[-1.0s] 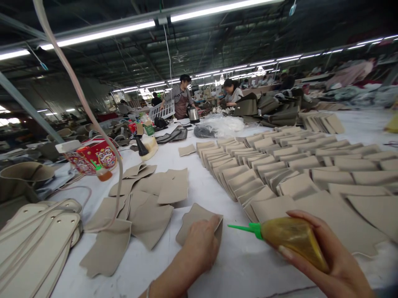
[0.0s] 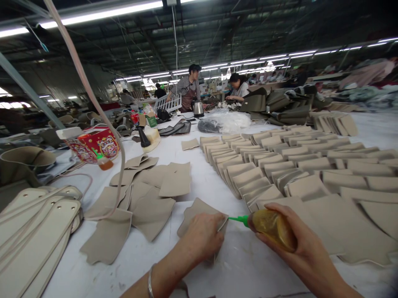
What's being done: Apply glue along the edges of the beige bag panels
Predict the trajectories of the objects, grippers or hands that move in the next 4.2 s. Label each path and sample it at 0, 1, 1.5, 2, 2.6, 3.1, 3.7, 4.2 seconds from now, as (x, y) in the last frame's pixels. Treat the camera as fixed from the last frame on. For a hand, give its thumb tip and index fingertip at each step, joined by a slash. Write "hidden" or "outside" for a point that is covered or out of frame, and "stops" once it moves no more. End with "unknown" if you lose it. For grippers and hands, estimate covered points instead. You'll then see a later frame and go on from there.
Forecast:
amber glue bottle with green nozzle: (270, 227) (270, 245) (271, 246) (270, 259) (270, 254) (269, 258) (275, 251) (277, 242)
left hand: (216, 234)/(227, 219) (220, 233)/(226, 216) (222, 235)/(225, 216) (223, 237)/(225, 217) (222, 236)/(224, 218) stops
right hand: (262, 229)/(265, 211) (263, 246)/(264, 222) (263, 253)/(265, 228) (264, 264)/(263, 234) (264, 261)/(265, 233) (264, 264)/(264, 233) (266, 252)/(268, 227) (269, 247)/(272, 223)

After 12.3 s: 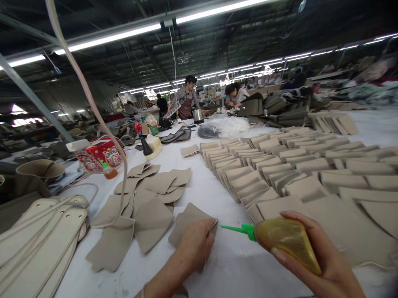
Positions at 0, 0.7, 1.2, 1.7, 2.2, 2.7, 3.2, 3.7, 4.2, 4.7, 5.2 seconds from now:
amber glue bottle with green nozzle: hidden (249, 235) (250, 229) (252, 230) (248, 253) (253, 245) (250, 264) (252, 256) (253, 246) (253, 237) (252, 243)
left hand: (207, 231)/(216, 230) (205, 234)/(214, 236) (206, 234)/(213, 237) (204, 232)/(219, 225) stops

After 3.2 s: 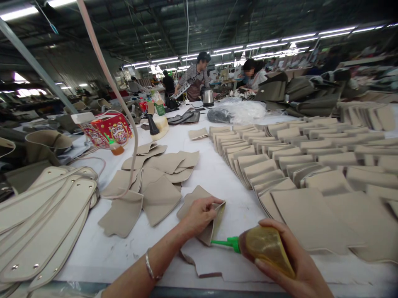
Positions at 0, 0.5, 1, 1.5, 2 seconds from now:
amber glue bottle with green nozzle: (266, 249) (269, 242) (271, 233) (271, 224) (270, 230)
right hand: (261, 246)/(265, 222) (264, 242)/(268, 222) (264, 237)/(270, 217) (266, 225)/(271, 207) (263, 228)/(268, 209)

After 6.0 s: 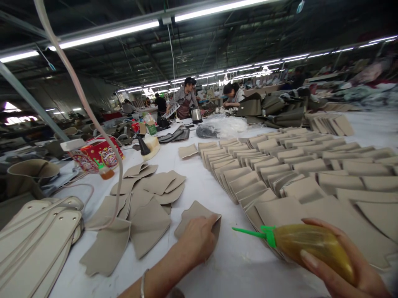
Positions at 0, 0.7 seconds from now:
amber glue bottle with green nozzle: (309, 248) (267, 240)
beige bag panel: (197, 223) (197, 233)
left hand: (207, 235)/(218, 221) (209, 243)/(216, 239)
right hand: (299, 244)/(304, 222) (259, 241)/(264, 222)

